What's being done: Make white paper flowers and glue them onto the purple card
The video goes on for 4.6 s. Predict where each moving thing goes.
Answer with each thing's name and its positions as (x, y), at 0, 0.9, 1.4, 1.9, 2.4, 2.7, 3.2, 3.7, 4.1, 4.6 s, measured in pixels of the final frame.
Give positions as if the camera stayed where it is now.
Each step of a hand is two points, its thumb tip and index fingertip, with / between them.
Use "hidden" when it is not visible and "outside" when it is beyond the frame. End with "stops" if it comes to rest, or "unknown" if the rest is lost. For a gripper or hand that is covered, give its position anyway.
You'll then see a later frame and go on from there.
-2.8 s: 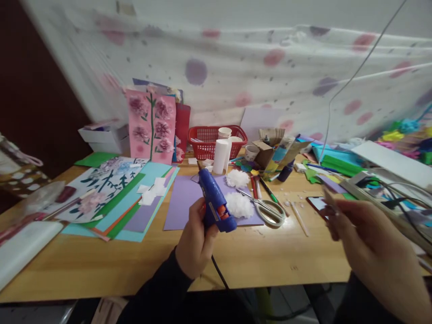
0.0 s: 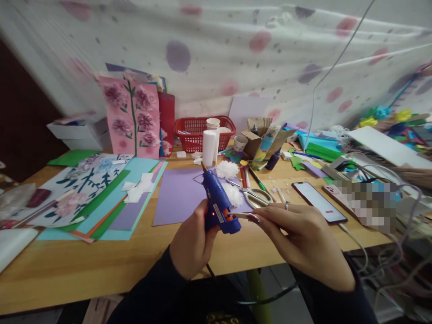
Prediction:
blue hot glue gun: (217, 203) (229, 211) (232, 214) (222, 209) (224, 208) (222, 207) (221, 203) (225, 209) (222, 207) (227, 210)
flat wooden craft stick: (246, 216) (257, 225) (260, 230) (260, 220) (258, 222) (254, 221) (249, 218) (244, 222) (253, 221) (255, 225)
left hand: (215, 222)/(212, 199) (221, 231)/(217, 206) (218, 233)/(220, 210) (214, 230)/(210, 207) (215, 227)/(215, 206) (216, 227)/(212, 204) (219, 225)/(216, 200) (222, 234)/(221, 207) (217, 232)/(213, 206) (220, 233)/(217, 206)
right hand: (257, 218)/(255, 225) (263, 226)/(267, 245) (264, 231)/(274, 253) (267, 221)/(272, 241) (264, 224)/(271, 240) (260, 221)/(263, 239) (255, 219)/(253, 236) (253, 222)/(249, 230) (268, 220)/(264, 230) (267, 223)/(266, 232)

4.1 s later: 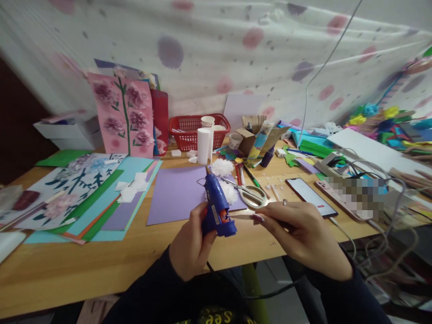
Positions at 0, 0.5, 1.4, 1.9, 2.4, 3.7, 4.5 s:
flat wooden craft stick: (245, 217) (247, 220) (241, 220) (252, 200) (253, 207) (243, 195) (236, 189)
left hand: (210, 229)/(207, 203) (214, 229)/(210, 203) (213, 232)/(210, 206) (215, 234)/(212, 208) (214, 225)/(213, 203) (211, 217)/(208, 201) (217, 221)/(211, 204)
right hand: (259, 215)/(256, 225) (258, 218)/(258, 227) (252, 220)/(246, 224) (264, 210)/(255, 212) (242, 227)/(241, 225) (231, 212)/(234, 215) (240, 210)/(248, 215)

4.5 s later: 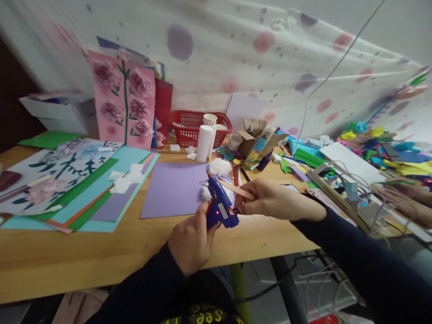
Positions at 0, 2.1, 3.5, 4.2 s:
blue hot glue gun: (219, 202) (196, 205) (201, 204) (203, 205)
flat wooden craft stick: (236, 189) hidden hidden (288, 195)
translucent hot glue stick: (276, 197) (276, 197) (291, 197) (289, 204)
left hand: (214, 219)/(209, 202) (204, 222)/(195, 209) (205, 221)/(198, 207) (206, 225)/(200, 208)
right hand: (239, 210)/(245, 215) (288, 187)/(291, 192) (279, 195)/(278, 190) (279, 201)/(281, 213)

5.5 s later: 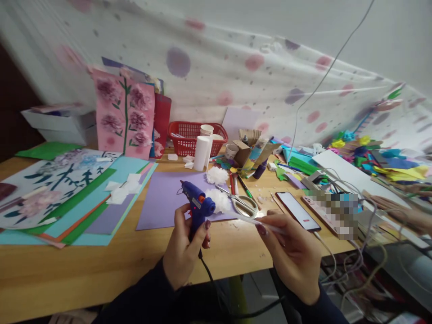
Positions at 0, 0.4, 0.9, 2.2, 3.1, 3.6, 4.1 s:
blue hot glue gun: (197, 202) (198, 202) (196, 203) (210, 212) (243, 211) (262, 226) (241, 222)
translucent hot glue stick: (260, 223) (255, 224) (241, 226) (244, 232) (273, 224) (302, 237) (273, 240)
left hand: (207, 220)/(196, 210) (209, 221)/(198, 210) (205, 225)/(194, 211) (218, 235)/(203, 214) (250, 235)/(243, 218) (246, 276)/(254, 239) (194, 223)/(187, 223)
right hand: (259, 229)/(257, 227) (255, 227)/(253, 228) (250, 233)/(248, 232) (241, 232)/(238, 250) (249, 221)/(243, 215) (252, 221)/(247, 230) (231, 223)/(246, 237)

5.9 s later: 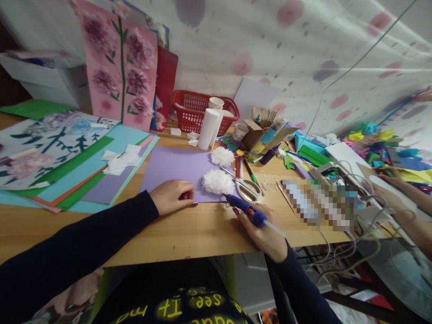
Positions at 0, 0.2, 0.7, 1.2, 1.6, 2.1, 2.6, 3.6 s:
blue hot glue gun: hidden (238, 210) (242, 212) (252, 210) (260, 210) (294, 194) (294, 197) (298, 203)
translucent hot glue stick: hidden (266, 229) (269, 230) (270, 227) (285, 218) (312, 202) (317, 203) hidden

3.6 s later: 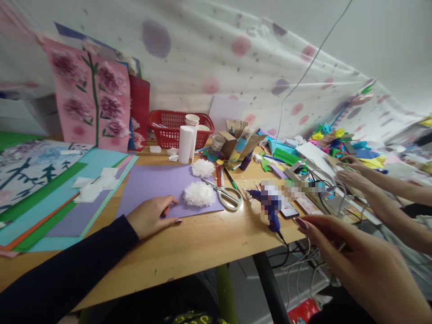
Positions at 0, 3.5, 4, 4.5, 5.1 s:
flat wooden craft stick: hidden hidden hidden (210, 157) (205, 165)
left hand: (179, 217)/(175, 210) (163, 211)/(161, 220) stops
right hand: (304, 229)/(300, 226) (230, 175)/(234, 172) (231, 177)/(235, 175) (211, 172)/(214, 174) (203, 173)/(206, 177)

